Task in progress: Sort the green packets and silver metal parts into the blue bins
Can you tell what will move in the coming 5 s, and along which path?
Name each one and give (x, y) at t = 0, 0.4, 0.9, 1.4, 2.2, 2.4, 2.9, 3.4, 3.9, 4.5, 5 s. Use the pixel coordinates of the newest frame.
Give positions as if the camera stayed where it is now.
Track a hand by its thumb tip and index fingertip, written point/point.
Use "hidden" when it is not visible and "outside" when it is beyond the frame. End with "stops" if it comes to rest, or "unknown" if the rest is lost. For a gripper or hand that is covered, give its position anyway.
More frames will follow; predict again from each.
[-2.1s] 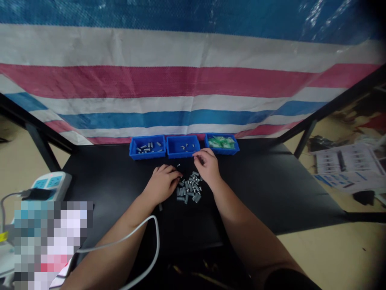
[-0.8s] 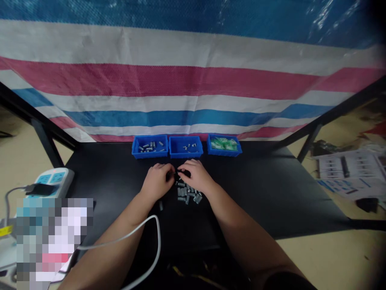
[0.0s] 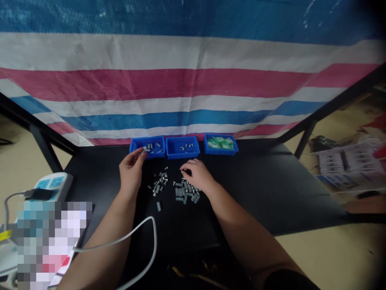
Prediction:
silver metal sleeve: hidden hidden hidden (155, 177) (148, 158) (149, 156) (148, 156) hidden hidden hidden hidden
small silver screw: hidden hidden (187, 163) (190, 156) (194, 153) hidden hidden hidden hidden hidden hidden
left hand: (147, 154)/(143, 148) (153, 158)/(153, 154) (156, 193)/(162, 186) (156, 182)/(159, 175) (151, 162)/(149, 154) (151, 161)/(150, 156) (148, 157)/(148, 155) (144, 157)/(140, 147) (153, 160)/(152, 153) (159, 166)/(159, 165) (159, 168)/(161, 165)
right hand: (183, 172)/(180, 171) (185, 169)/(183, 169) (190, 166)/(186, 166) (192, 160)/(190, 155) (197, 158)/(194, 154) (198, 163)/(195, 162) (196, 174)/(191, 169) (197, 173)/(191, 169) (189, 178)/(186, 175) (186, 177)/(183, 176) (192, 161)/(191, 156)

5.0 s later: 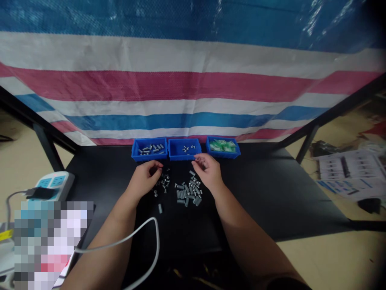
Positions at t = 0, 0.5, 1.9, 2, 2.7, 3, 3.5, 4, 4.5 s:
left hand: (161, 170)/(163, 167) (162, 170)/(162, 167) (163, 164)/(157, 159) (158, 161)/(151, 156) (156, 160)/(156, 161) (162, 168)/(163, 167) (166, 199)/(167, 196) (160, 209)/(165, 202) (162, 215)/(164, 206)
right hand: (194, 163)/(194, 158) (195, 161)/(201, 142) (187, 170)/(186, 170) (188, 171)/(187, 173) (177, 189)/(176, 183) (174, 187)/(175, 183) (182, 174)/(184, 175) (195, 158)/(197, 147) (203, 157)/(201, 156)

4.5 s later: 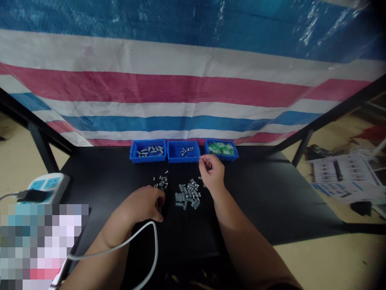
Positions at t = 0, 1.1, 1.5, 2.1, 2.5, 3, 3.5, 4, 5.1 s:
small silver screw: hidden hidden hidden hidden (191, 180) (191, 165) (197, 160) hidden hidden
left hand: (160, 218)/(162, 210) (146, 157)/(143, 154) (146, 158)/(144, 153) (159, 195)/(155, 188) (156, 193)/(156, 191) (157, 189)/(159, 187) (157, 189)/(160, 185) (161, 184)/(160, 180) (149, 157)/(143, 147)
right hand: (202, 160)/(200, 158) (201, 179)/(203, 177) (200, 177)/(201, 177) (194, 184)/(192, 183) (193, 181)/(191, 181) (192, 166)/(193, 166) (198, 163)/(196, 162) (199, 175)/(196, 173) (195, 172)/(194, 171)

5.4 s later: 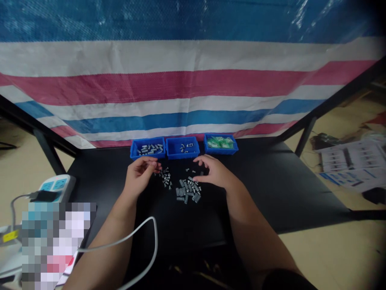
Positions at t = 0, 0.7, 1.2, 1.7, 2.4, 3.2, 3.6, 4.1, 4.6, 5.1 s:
silver metal sleeve: hidden hidden (172, 197) (173, 189) (173, 178) (151, 156) (148, 154) (147, 155) (148, 155) (140, 151)
left hand: (157, 162)/(157, 160) (176, 186)/(175, 166) (174, 188)/(174, 166) (170, 200)/(172, 192) (172, 179)/(174, 177) (152, 157)/(149, 156) (149, 155)/(145, 155) (149, 156)/(145, 155) (150, 156)/(146, 156) (141, 154)/(139, 151)
right hand: (194, 178)/(193, 163) (178, 199)/(183, 167) (176, 174)/(175, 165) (178, 168)/(177, 168) (184, 167)/(181, 165) (187, 166)/(181, 165) (186, 161)/(182, 161) (196, 156)/(194, 154) (188, 191)/(190, 186) (191, 188)/(190, 187)

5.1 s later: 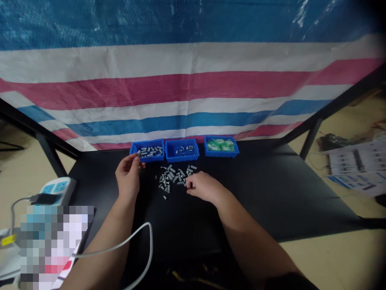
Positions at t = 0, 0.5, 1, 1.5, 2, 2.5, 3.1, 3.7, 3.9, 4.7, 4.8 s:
silver metal sleeve: hidden hidden hidden hidden (168, 181) (155, 165) hidden hidden hidden hidden hidden
left hand: (139, 158)/(137, 154) (150, 163)/(149, 160) (168, 191)/(168, 189) (168, 193)/(171, 186) (167, 187)/(171, 180) (155, 164)/(156, 163) (145, 160)/(140, 150) (150, 162)/(150, 162) (158, 169)/(158, 168) (163, 175)/(163, 172) (163, 175)/(164, 172)
right hand: (190, 192)/(189, 191) (188, 185)/(187, 185) (188, 168)/(185, 162) (192, 162)/(190, 144) (193, 168)/(190, 168) (190, 174)/(189, 174) (189, 173)/(187, 174) (191, 169)/(190, 169) (191, 166)/(191, 167) (195, 164)/(192, 162) (195, 167)/(192, 164)

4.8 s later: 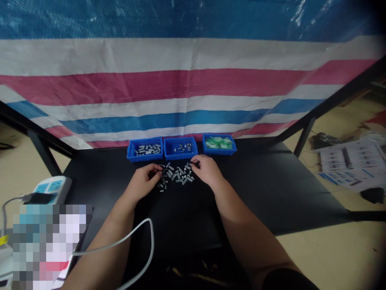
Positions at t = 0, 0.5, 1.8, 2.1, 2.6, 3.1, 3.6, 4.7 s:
left hand: (161, 173)/(162, 170) (174, 181)/(176, 174) (157, 165)/(155, 164) (159, 167)/(157, 166) (161, 169)/(160, 167) (162, 171)/(162, 168) (168, 175)/(168, 169) (142, 161)/(144, 160)
right hand: (193, 164)/(190, 162) (179, 178)/(179, 177) (195, 170)/(194, 169) (196, 170)/(195, 169) (193, 157)/(192, 145) (190, 166)/(188, 165) (184, 171)/(183, 171) (189, 168)/(188, 168)

